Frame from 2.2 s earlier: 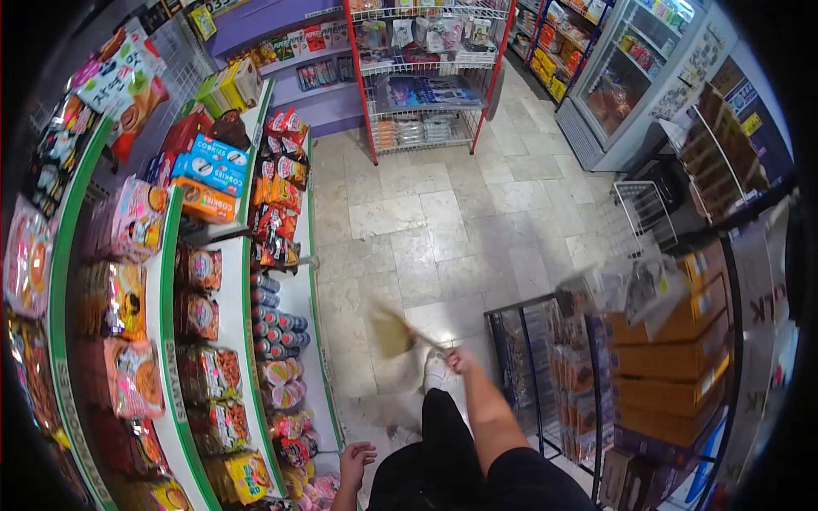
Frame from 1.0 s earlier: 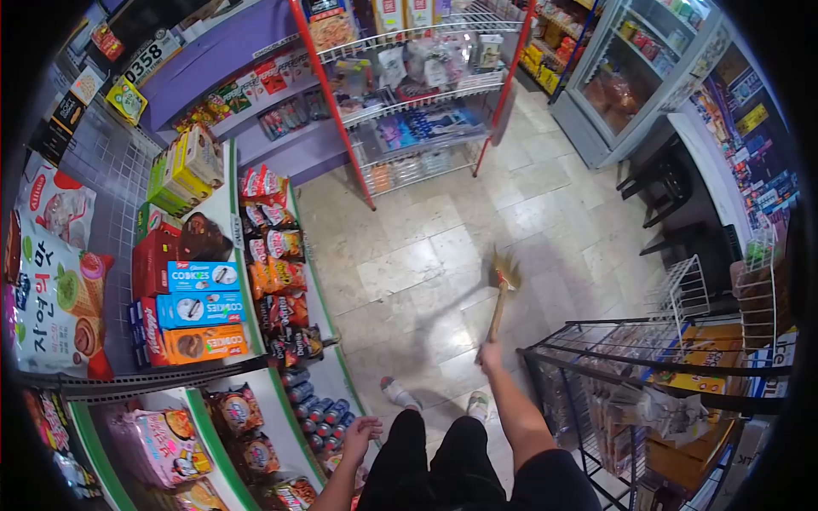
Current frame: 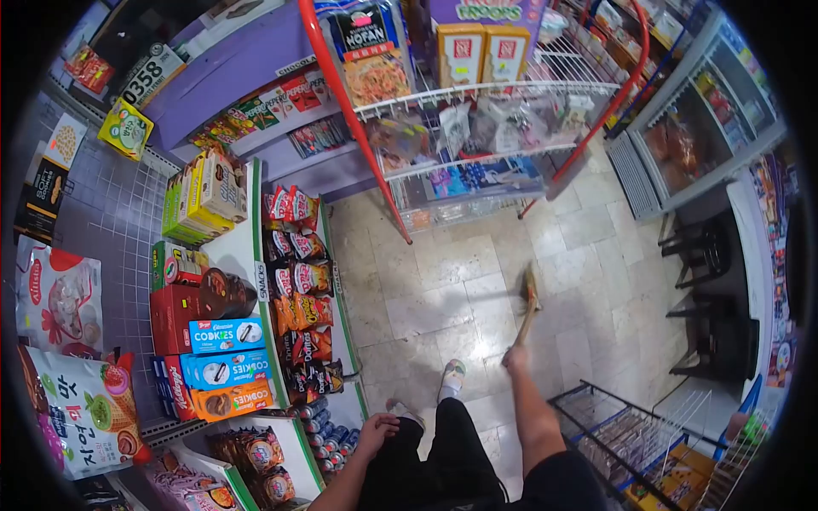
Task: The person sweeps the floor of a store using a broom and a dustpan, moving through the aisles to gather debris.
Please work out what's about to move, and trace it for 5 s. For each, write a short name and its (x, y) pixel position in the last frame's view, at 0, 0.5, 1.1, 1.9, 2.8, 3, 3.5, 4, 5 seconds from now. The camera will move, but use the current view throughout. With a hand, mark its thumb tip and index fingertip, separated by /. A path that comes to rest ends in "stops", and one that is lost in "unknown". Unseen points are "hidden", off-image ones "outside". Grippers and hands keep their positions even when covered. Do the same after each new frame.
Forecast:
straw broom with wooden handle: (529, 310) (368, 274) (449, 265) (536, 403) (626, 249) (652, 244) (658, 373) (666, 263) (679, 254)
left hand: (388, 425)/(393, 418) (352, 352)/(358, 347) (343, 313)/(352, 311) (513, 338)/(518, 339) (591, 239)/(593, 242) (602, 236)/(604, 241) (611, 242)/(610, 245) (658, 275)/(657, 278) (656, 270)/(654, 272)
right hand: (505, 351)/(504, 354) (371, 299)/(373, 302) (467, 310)/(470, 310) (494, 480)/(487, 487) (604, 252)/(604, 253) (635, 281)/(634, 281) (645, 365)/(642, 371) (655, 300)/(654, 299) (669, 290)/(666, 289)

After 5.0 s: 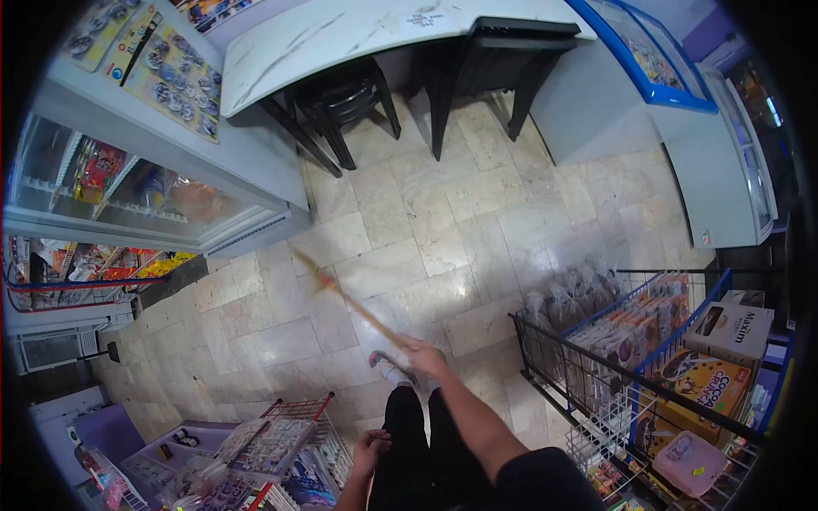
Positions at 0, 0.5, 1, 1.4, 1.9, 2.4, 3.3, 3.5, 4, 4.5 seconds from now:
straw broom with wooden handle: (345, 299) (426, 200) (287, 282) (326, 303) (265, 139) (270, 254) (286, 256) (211, 295) (195, 359) (241, 316)
left hand: (381, 442)/(384, 433) (328, 415)/(333, 409) (303, 409)/(307, 402) (288, 416)/(292, 408) (291, 380)/(294, 375) (290, 355)/(293, 348) (287, 421)/(286, 414) (292, 430)/(291, 424) (274, 365)/(274, 363) (287, 338)/(288, 337)
right hand: (406, 349)/(404, 339) (433, 243)/(437, 244) (345, 325)/(343, 316) (347, 332)/(348, 331) (277, 164)/(282, 161) (292, 286)/(296, 286) (292, 268)/(295, 270) (227, 303)/(227, 305) (206, 343)/(207, 341) (235, 290)/(231, 288)

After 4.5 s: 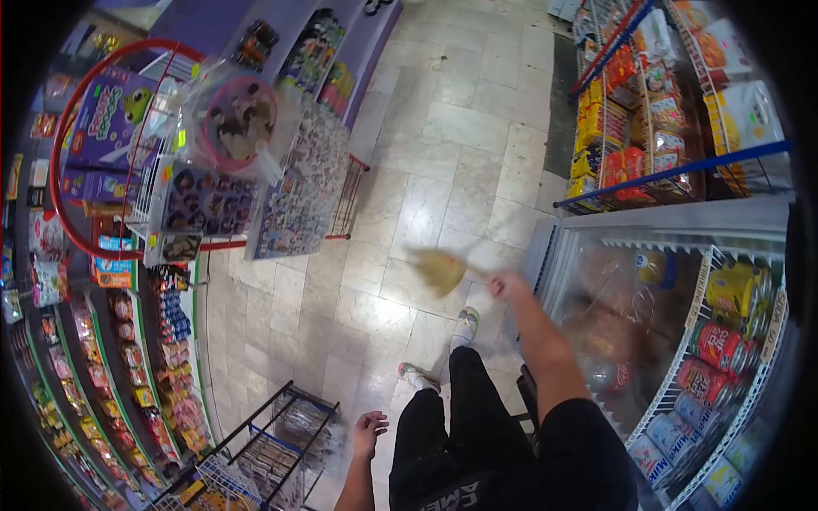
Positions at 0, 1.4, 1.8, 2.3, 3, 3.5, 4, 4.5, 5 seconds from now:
straw broom with wooden handle: (458, 270) (390, 166) (386, 189) (457, 58) (524, 51) (389, 70) (471, 6) (463, 13) outside
left hand: (378, 423)/(380, 415) (333, 307)/(338, 300) (338, 258)/(345, 253) (396, 212)/(400, 207) (427, 152)/(431, 150) (399, 69)/(404, 69) (384, 67)/(388, 69) (455, 18)/(455, 21) (473, 5)/(473, 8)
right hand: (487, 282)/(491, 282) (414, 234)/(416, 238) (413, 205)/(417, 205) (466, 100)/(466, 93) (533, 76)/(530, 79) (420, 87)/(416, 91) (489, 24)/(492, 23) (512, 25)/(506, 30) outside

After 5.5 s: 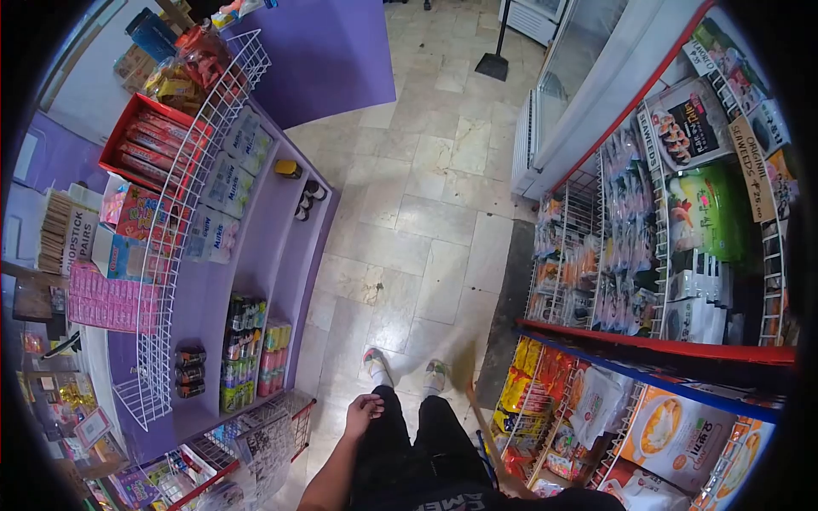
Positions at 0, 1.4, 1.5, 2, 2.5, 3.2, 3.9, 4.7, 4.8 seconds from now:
straw broom with wooden handle: (478, 411) (328, 247) (330, 264) (443, 121) (405, 154) (467, 84) (402, 119) (444, 37) (433, 42)
left hand: (373, 404)/(377, 398) (319, 301)/(324, 299) (323, 297)/(327, 295) (394, 244)/(396, 242) (398, 219)/(400, 219) (391, 147)/(395, 148) (404, 73)/(409, 72) (417, 39)/(413, 35) (412, 40)/(406, 36)
right hand: (499, 465)/(493, 469) (363, 277)/(364, 284) (361, 278)/(362, 280) (465, 133)/(466, 130) (450, 172)/(442, 175) (472, 102)/(470, 103) (424, 128)/(425, 128) (466, 46)/(462, 51) (458, 50)/(452, 54)

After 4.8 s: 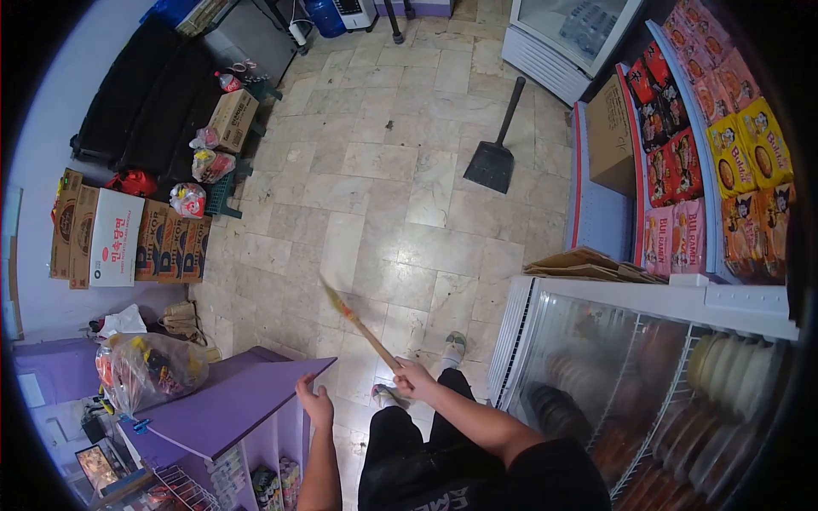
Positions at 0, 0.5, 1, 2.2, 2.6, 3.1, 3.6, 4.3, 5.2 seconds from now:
straw broom with wooden handle: (362, 330) (478, 241) (528, 189) (473, 241) (436, 170) (514, 157) (467, 43) (431, 146) (368, 103)
black long-handled dustpan: (497, 146) (497, 146) (497, 146) (469, 130) (393, 111) (366, 109) (373, 77) (407, 120) (402, 136)
left hand: (321, 391)/(311, 377) (326, 383)/(309, 378) (434, 151)/(436, 125) (435, 68)/(434, 64) (347, 40)/(345, 45) (331, 36)/(330, 38) (347, 18)/(349, 22) (368, 47)/(369, 50) (385, 80)/(385, 80)
right hand: (396, 373)/(392, 359) (492, 274)/(496, 272) (519, 273)/(530, 263) (425, 234)/(426, 236) (384, 199)/(397, 202) (491, 156)/(487, 156) (457, 59)/(456, 65) (390, 179)/(400, 184) (304, 111)/(314, 119)

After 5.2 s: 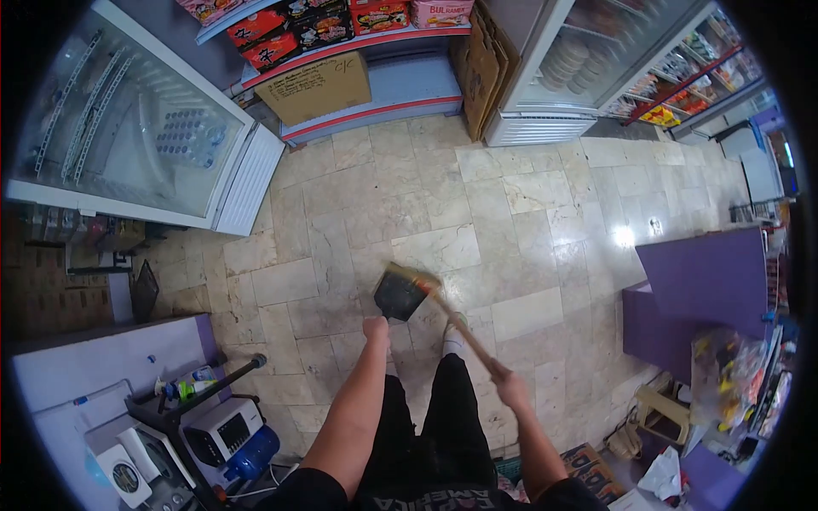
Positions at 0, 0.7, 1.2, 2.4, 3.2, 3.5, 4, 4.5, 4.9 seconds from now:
straw broom with wooden handle: (447, 310) (407, 343) (537, 439) (403, 467) (418, 493) (410, 472) (489, 496) (511, 492) (564, 499)
black long-handled dustpan: (394, 304) (356, 329) (360, 369) (331, 404) (377, 424) (389, 433) (427, 446) (478, 452) (541, 442)
left hand: (383, 320)/(381, 320) (326, 343)/(327, 344) (315, 389)/(317, 387) (291, 401)/(293, 400) (336, 423)/(339, 420) (356, 428)/(358, 427) (394, 442)/(396, 443) (452, 450)/(451, 448) (513, 445)/(513, 446)
right hand: (494, 376)/(496, 359) (411, 398)/(415, 392) (495, 472)/(505, 467) (379, 474)/(376, 474) (398, 489)/(397, 487) (383, 500)/(385, 494) (458, 498)/(462, 493) outside (548, 502)/(548, 500)

